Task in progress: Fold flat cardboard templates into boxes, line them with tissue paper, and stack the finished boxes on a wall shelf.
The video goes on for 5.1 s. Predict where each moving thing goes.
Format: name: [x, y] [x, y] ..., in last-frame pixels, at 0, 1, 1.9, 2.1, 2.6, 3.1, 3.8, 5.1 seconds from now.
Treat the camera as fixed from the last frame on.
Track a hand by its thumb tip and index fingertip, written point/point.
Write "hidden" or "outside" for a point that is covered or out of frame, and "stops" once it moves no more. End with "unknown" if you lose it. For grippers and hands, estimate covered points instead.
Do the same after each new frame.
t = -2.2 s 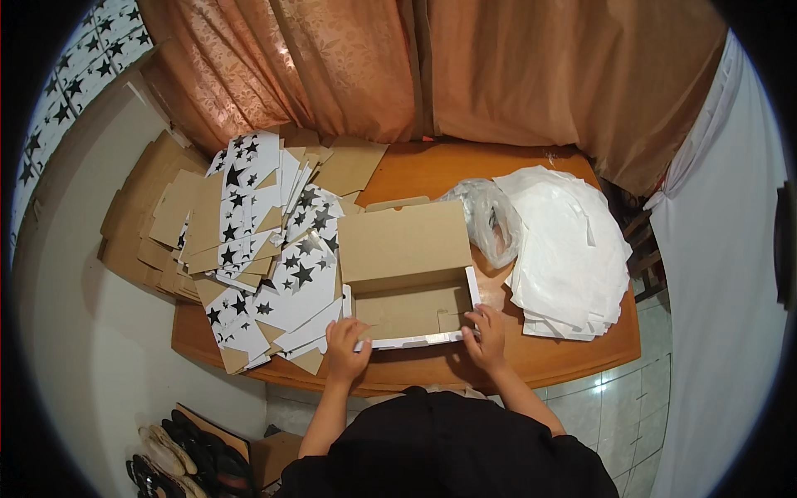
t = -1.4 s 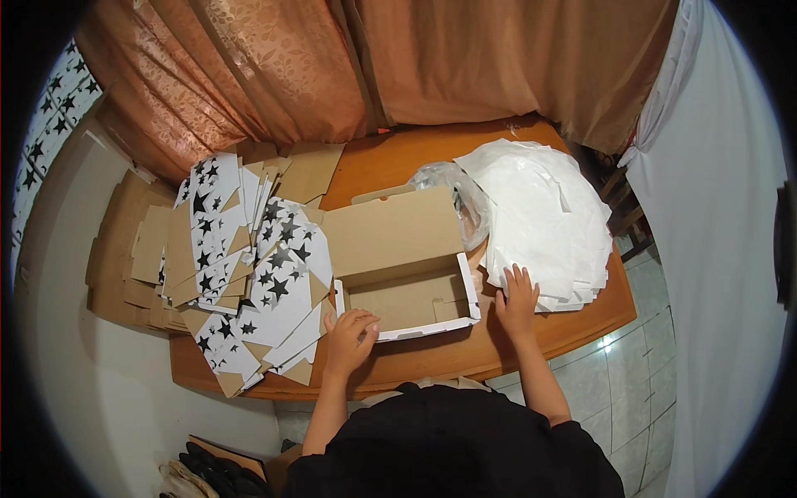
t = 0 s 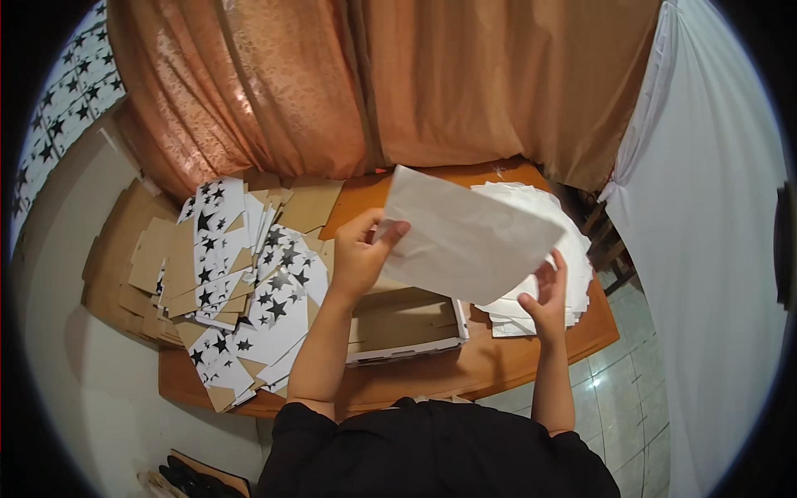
star-patterned cardboard shoe box: [401, 319] [401, 319] [394, 301] [394, 297] [392, 309] [395, 317] [394, 303] [393, 303]
white tissue paper sheet: [467, 237] [398, 300] [403, 312] [404, 320] [406, 338] [400, 327] [401, 320] [407, 309]
left hand: [405, 228]/[400, 226] [354, 264]/[344, 265] [419, 339]/[436, 323] unknown
right hand: [517, 294]/[552, 249] [441, 308]/[454, 311] [452, 315]/[455, 300] [462, 317]/[464, 304] [459, 316]/[458, 309] [438, 353]/[431, 350] [448, 243]/[449, 241] [464, 252]/[466, 253]

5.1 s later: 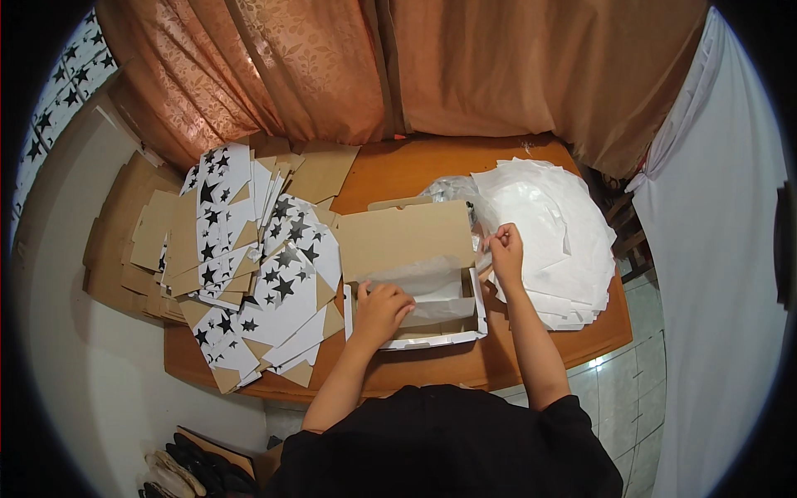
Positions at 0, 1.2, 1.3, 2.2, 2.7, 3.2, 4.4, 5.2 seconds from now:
star-patterned cardboard shoe box: [412, 289] [412, 289] [412, 289] [412, 289] [414, 292] [411, 303] [407, 316] [408, 314]
white tissue paper sheet: [426, 296] [414, 306] [415, 307] [415, 316] [416, 312] [416, 312] hidden hidden
small silica gel packet: [494, 237] [421, 312] [411, 313] [411, 313] [411, 313] [411, 313] hidden hidden
left hand: [412, 307]/[410, 305] [420, 332]/[419, 315] [418, 331]/[418, 315] [383, 331]/[403, 301] [416, 349]/[415, 320] [424, 357]/[423, 337] [405, 367]/[407, 364] [396, 356]/[396, 347]
right hand: [491, 238]/[493, 239] [431, 317]/[421, 288] [434, 311]/[424, 285] [442, 330]/[441, 298] [461, 236]/[481, 218] [464, 264]/[481, 240] [452, 350]/[453, 336] [419, 361]/[420, 352]

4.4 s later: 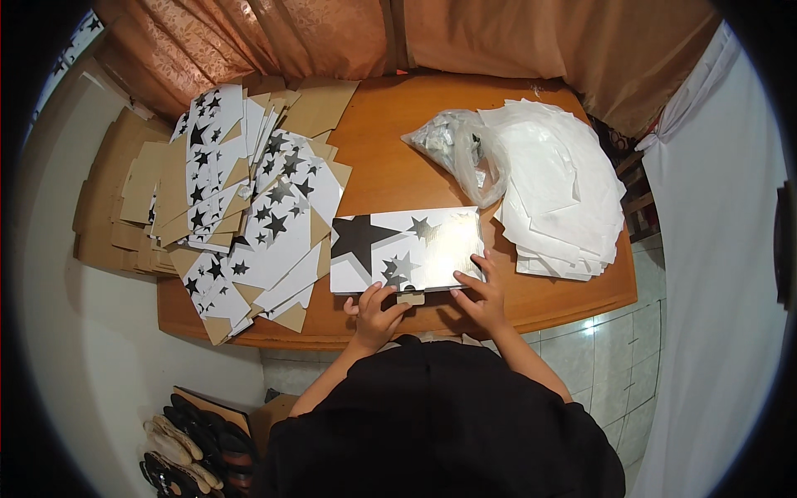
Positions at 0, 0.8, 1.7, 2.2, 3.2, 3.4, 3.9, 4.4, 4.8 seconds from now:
star-patterned cardboard shoe box: [407, 253] [409, 251] [408, 250] [407, 249] [296, 283] [218, 333] hidden hidden hidden
left hand: [404, 310]/[406, 306] [395, 297]/[396, 287] [401, 294]/[396, 283] [397, 286]/[394, 278] [239, 326]/[240, 303] [195, 379]/[190, 354] unknown
right hand: [455, 292]/[457, 276] [419, 303]/[421, 292] [421, 296]/[415, 287] [421, 285]/[421, 270] [390, 347]/[369, 283] [333, 381]/[253, 327] unknown

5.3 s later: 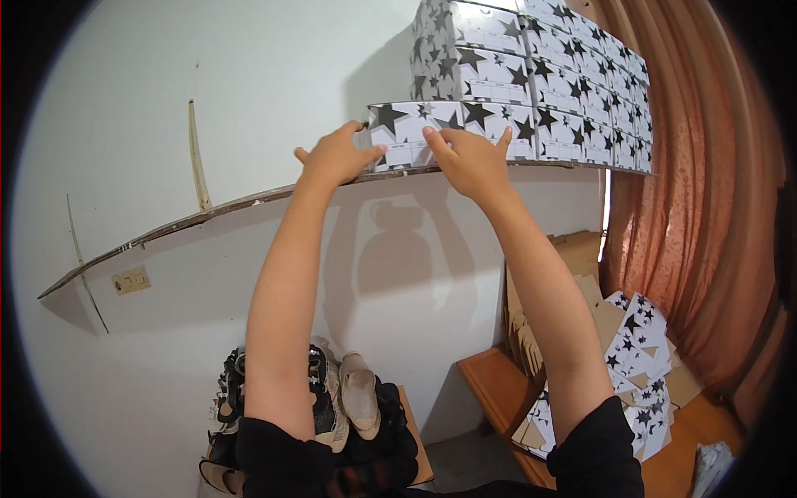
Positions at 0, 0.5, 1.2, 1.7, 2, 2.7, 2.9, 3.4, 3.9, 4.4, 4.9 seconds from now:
star-patterned cardboard box template: [626, 336] [626, 336] [626, 336] [626, 336] [625, 334] [621, 382] [560, 381] [652, 459] [708, 460] [703, 467] outside
left hand: [385, 152]/[355, 130] [403, 323]/[409, 306] [512, 445]/[517, 444] [567, 425]/[567, 424] [570, 427]/[569, 427] [554, 422]/[557, 405] [486, 408]/[483, 402] [522, 429]/[530, 414] [624, 419]/[646, 418] [657, 419]/[662, 425] [627, 447]/[629, 452]
right hand: [431, 137]/[441, 154] [579, 281]/[574, 273] [611, 438]/[610, 435] [632, 393]/[628, 400] [634, 388]/[632, 396] [596, 445]/[591, 441] [602, 473]/[607, 458] unknown

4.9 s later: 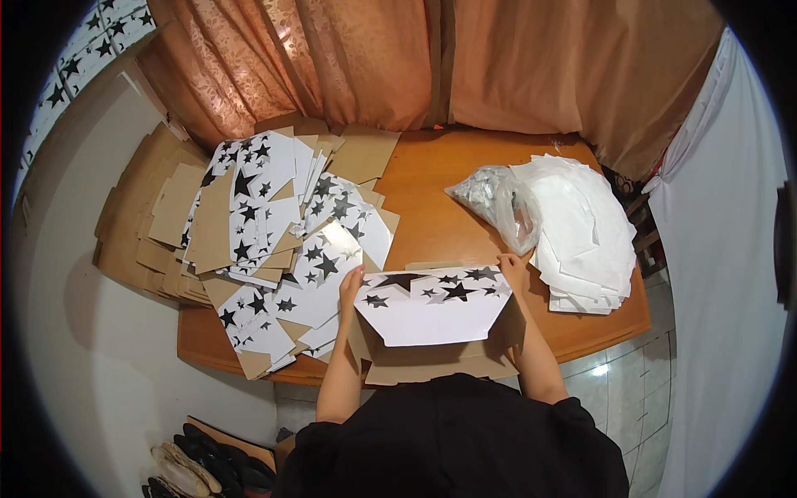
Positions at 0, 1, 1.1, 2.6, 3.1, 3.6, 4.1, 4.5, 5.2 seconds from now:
star-patterned cardboard box template: [433, 317] [439, 314] [440, 315] [438, 299] [436, 307] [438, 299] [436, 293] [436, 293] [424, 301]
left hand: [355, 270]/[365, 267] [377, 273]/[379, 269] [377, 273]/[379, 269] [346, 293]/[351, 279] [350, 294]/[347, 277] [359, 284]/[346, 261] [411, 348]/[409, 309] [403, 300]/[388, 269] [333, 304]/[313, 286]
right hand: [502, 256]/[498, 259] [526, 280]/[510, 259] [523, 297]/[512, 259] [544, 277]/[519, 268] [522, 292]/[508, 288] [518, 289]/[509, 287] [521, 284]/[515, 281] [508, 291]/[506, 275] [488, 279]/[489, 267]

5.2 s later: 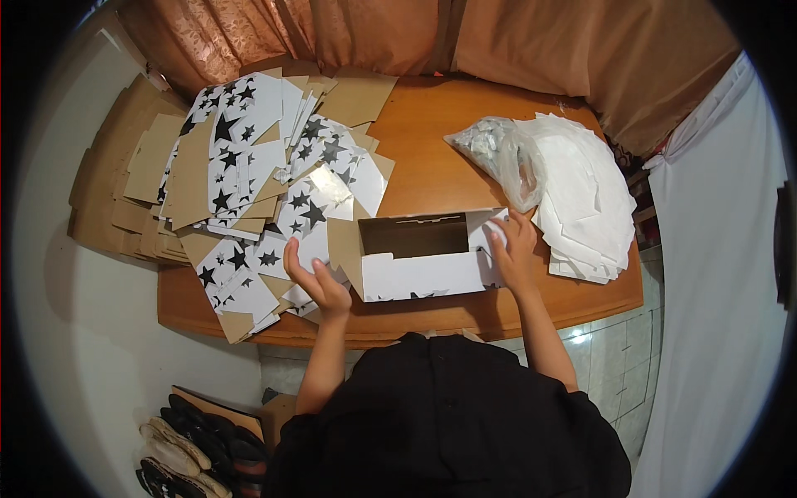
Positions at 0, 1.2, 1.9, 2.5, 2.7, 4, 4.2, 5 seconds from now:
star-patterned cardboard box template: [426, 255] [436, 250] [436, 250] [468, 240] [452, 248] [441, 256] [442, 249] [473, 241]
left hand: [322, 257]/[301, 237] [394, 244]/[360, 212] [372, 231]/[346, 222] [301, 239]/[343, 222] [368, 270]/[357, 236] [435, 300]/[439, 273] [434, 298]/[434, 272] [521, 237]/[522, 222]
right hand: [492, 235]/[492, 222] [483, 231]/[503, 202] [499, 221]/[507, 211] [588, 217]/[569, 242] [543, 250]/[533, 272] [442, 300]/[443, 263] [443, 289]/[441, 267] [557, 224]/[557, 219]

